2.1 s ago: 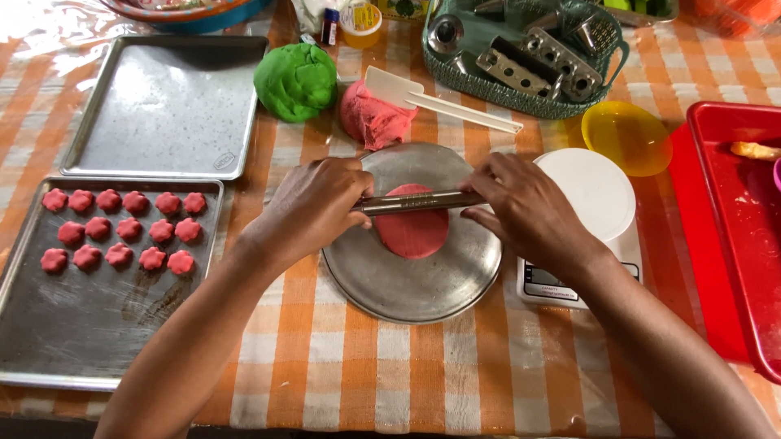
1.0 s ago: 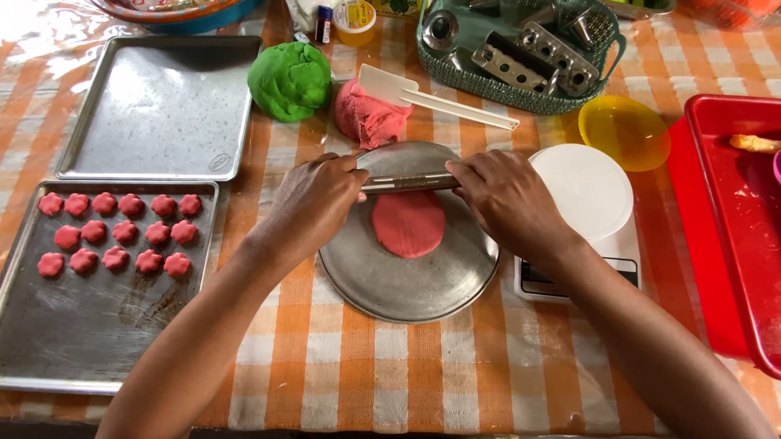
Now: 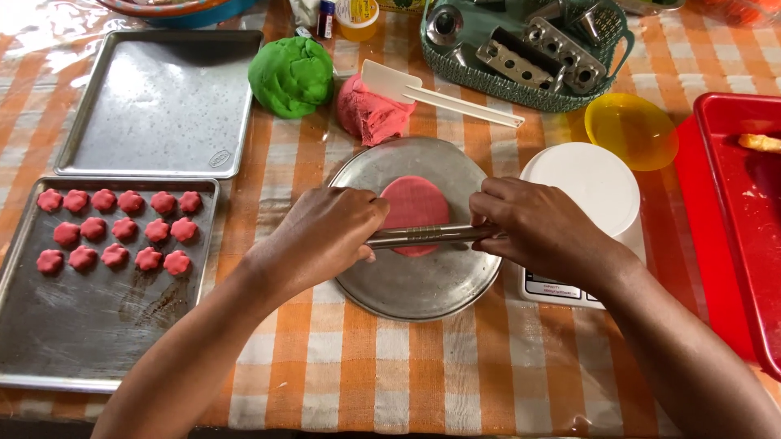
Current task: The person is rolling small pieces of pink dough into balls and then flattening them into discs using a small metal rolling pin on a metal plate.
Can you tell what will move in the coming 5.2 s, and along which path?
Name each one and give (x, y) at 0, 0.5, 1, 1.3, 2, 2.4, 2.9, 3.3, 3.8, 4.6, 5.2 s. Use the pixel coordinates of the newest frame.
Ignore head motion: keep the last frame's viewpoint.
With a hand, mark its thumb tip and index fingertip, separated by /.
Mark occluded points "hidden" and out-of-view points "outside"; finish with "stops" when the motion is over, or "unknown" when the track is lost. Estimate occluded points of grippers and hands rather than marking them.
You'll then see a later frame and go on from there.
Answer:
small metal rolling pin: (427, 235) (424, 226) (426, 235) (425, 238) (422, 229) (421, 228) (422, 222) (419, 213) (420, 209) (420, 197) (416, 203)
left hand: (367, 257)/(365, 229) (370, 242)/(354, 237) (375, 263)/(368, 234) (375, 258)/(363, 242) (369, 242)/(356, 244) (367, 248)/(354, 235) (366, 247)/(351, 236) (356, 232)/(341, 232) (375, 229)/(358, 220) (359, 210)/(356, 217) (367, 222)/(355, 218)
right hand: (479, 245)/(479, 227) (477, 233)/(477, 221) (471, 258)/(469, 223) (469, 247)/(464, 230) (463, 235)/(461, 223) (470, 240)/(471, 224) (470, 232)/(476, 217) (468, 215)/(471, 210) (470, 218)/(475, 208) (464, 204)/(463, 196) (465, 211)/(464, 204)

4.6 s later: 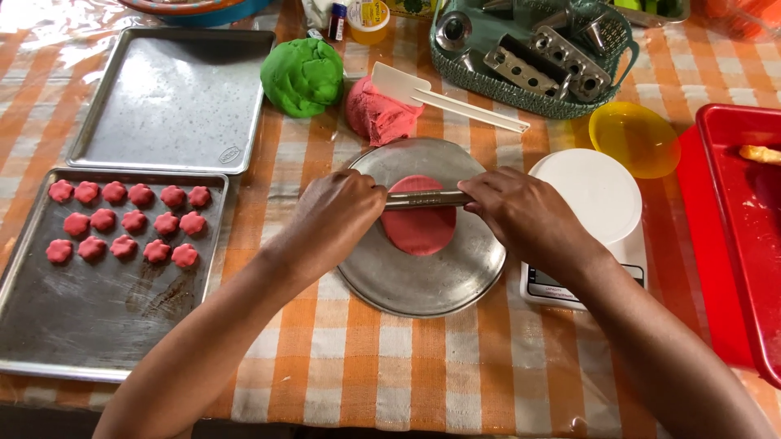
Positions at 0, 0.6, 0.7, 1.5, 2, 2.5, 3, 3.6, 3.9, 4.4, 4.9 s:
small metal rolling pin: (425, 199) (421, 204) (420, 205) (420, 191) (421, 188) (421, 170) (429, 233) (429, 228) (425, 224) stops
left hand: (364, 210)/(361, 217) (371, 222)/(360, 218) (369, 219)/(360, 221) (365, 200)/(358, 210) (361, 207)/(364, 191) (354, 184)/(366, 166) (369, 246)/(377, 217) (369, 243)/(355, 238) (365, 237)/(352, 237) (356, 230)/(356, 232) (369, 233)/(357, 229)
right hand: (467, 207)/(466, 199) (469, 214)/(468, 207) (467, 217)/(465, 208) (465, 198)/(463, 185) (477, 198)/(469, 175) (486, 181)/(466, 158) (489, 245)/(484, 222) (480, 237)/(479, 225) (478, 230)/(475, 219) stops

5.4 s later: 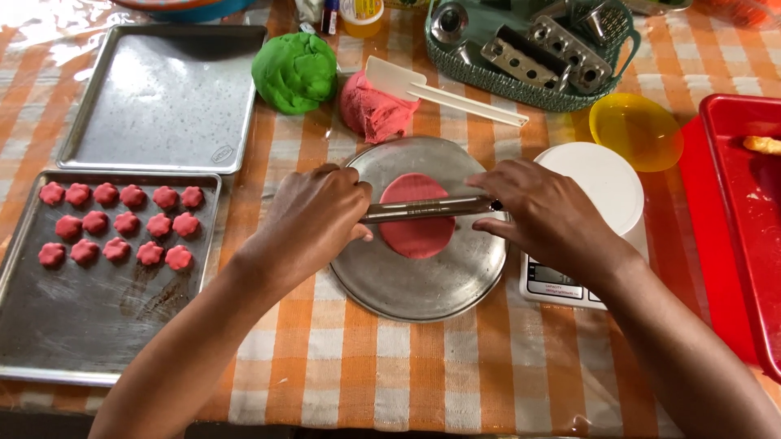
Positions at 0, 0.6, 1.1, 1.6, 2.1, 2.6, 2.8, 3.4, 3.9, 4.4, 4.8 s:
small metal rolling pin: (423, 209) (419, 205) (417, 192) (416, 191) (416, 185) (415, 178) (414, 174) (424, 215) (425, 230) (427, 234) (425, 237)
left hand: (362, 235)/(345, 218) (349, 211)/(338, 229) (340, 205)/(353, 211) (337, 197)/(348, 204) (343, 193)/(349, 198) (337, 192)/(352, 187) (335, 187)/(349, 181) (358, 232)/(352, 221) (368, 258)/(359, 233) (377, 270)/(364, 238) (373, 257)/(358, 252)
right hand: (474, 229)/(471, 194) (469, 218)/(472, 201) (466, 200)/(460, 186) (464, 200)/(460, 182) (469, 189)/(466, 177) (480, 179)/(465, 164) (480, 178)/(466, 160) (470, 228)/(469, 206) (472, 239)/(470, 224) (468, 249)/(468, 223) (463, 237)/(461, 233)

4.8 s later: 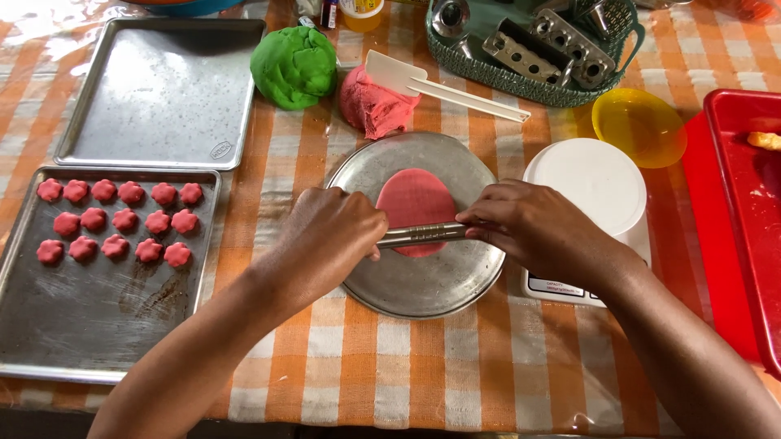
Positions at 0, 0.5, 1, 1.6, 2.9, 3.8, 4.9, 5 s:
small metal rolling pin: (425, 234) (430, 244) (429, 231) (424, 224) (424, 211) (422, 200) (418, 188) (418, 186)
left hand: (372, 254)/(357, 250) (370, 265)/(371, 241) (358, 251)/(362, 238) (359, 231)/(355, 241) (361, 221)/(356, 221) (354, 218)/(351, 216) (350, 195)/(349, 207) (349, 194)/(347, 204)
right hand: (463, 234)/(461, 230) (468, 259)/(465, 238) (465, 243)/(469, 225) (462, 235)/(463, 215) (474, 226)/(479, 202) (470, 208)/(468, 189) (470, 197)/(470, 180) (469, 193)/(469, 177)

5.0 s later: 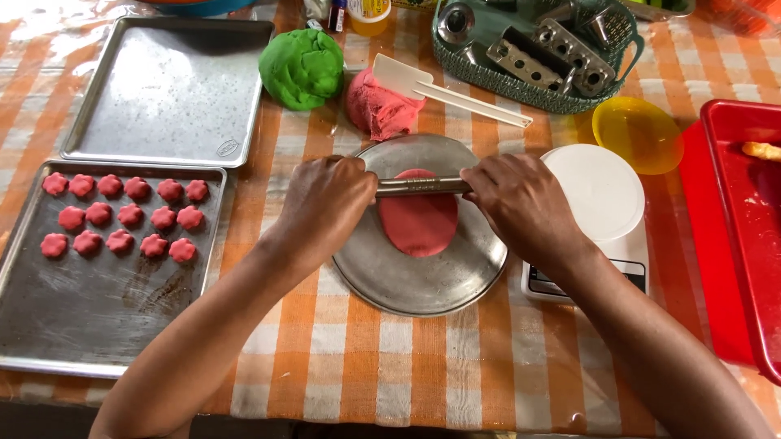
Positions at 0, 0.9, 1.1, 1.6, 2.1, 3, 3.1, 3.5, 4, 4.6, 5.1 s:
small metal rolling pin: (421, 187) (419, 174) (420, 175) (419, 169) (431, 213) (428, 231) (428, 231) (429, 245) (428, 243) (428, 233) (429, 227)
left hand: (353, 194)/(351, 203) (345, 184)/(346, 193) (354, 190)/(356, 187) (343, 185)/(360, 176) (364, 232)/(366, 214) (377, 248)/(358, 240) (378, 252)/(359, 245) (372, 269)/(372, 244) (368, 267)/(375, 241) (361, 246)/(367, 244) (367, 236)/(369, 238)
right hand: (471, 195)/(471, 179) (477, 185)/(466, 164) (474, 181)/(474, 169) (483, 173)/(465, 154) (485, 227)/(479, 200) (472, 234)/(468, 224) (473, 235)/(470, 228) (475, 258)/(470, 240) (475, 256)/(473, 237) (465, 242)/(473, 230) (473, 239)/(477, 218)

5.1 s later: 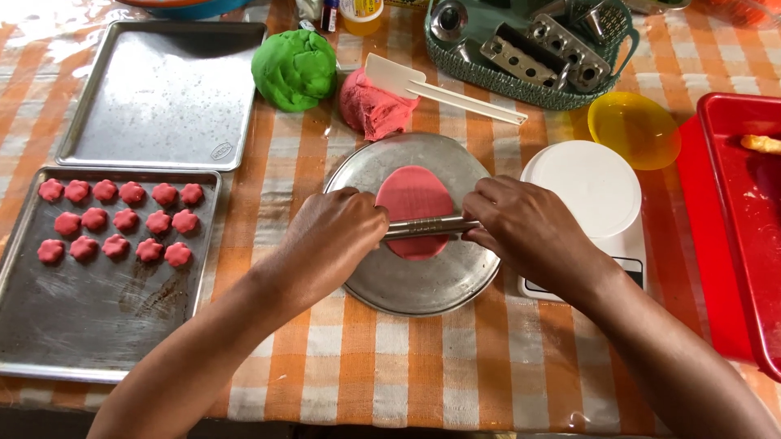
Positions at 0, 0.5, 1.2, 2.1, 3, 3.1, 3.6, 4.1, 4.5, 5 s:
small metal rolling pin: (425, 227) (427, 220) (427, 211) (420, 200) (416, 187) (419, 192) (418, 181) (419, 175) (417, 169) (416, 157)
left hand: (362, 236)/(365, 238) (350, 218)/(346, 233) (371, 224)/(359, 223) (365, 212)/(350, 219) (352, 203)/(345, 204) (363, 209)/(350, 203) (352, 193)/(346, 196) (344, 188)/(346, 197) (347, 176)/(347, 180) (352, 172)/(363, 157)
right hand: (470, 238)/(473, 217) (467, 229)/(469, 215) (467, 227)/(468, 199) (466, 211)/(471, 202) (462, 188)/(460, 178) (459, 200)/(458, 174) (466, 185)/(471, 177) (471, 179)/(473, 170) (472, 176)/(466, 151) (492, 172)/(464, 138)

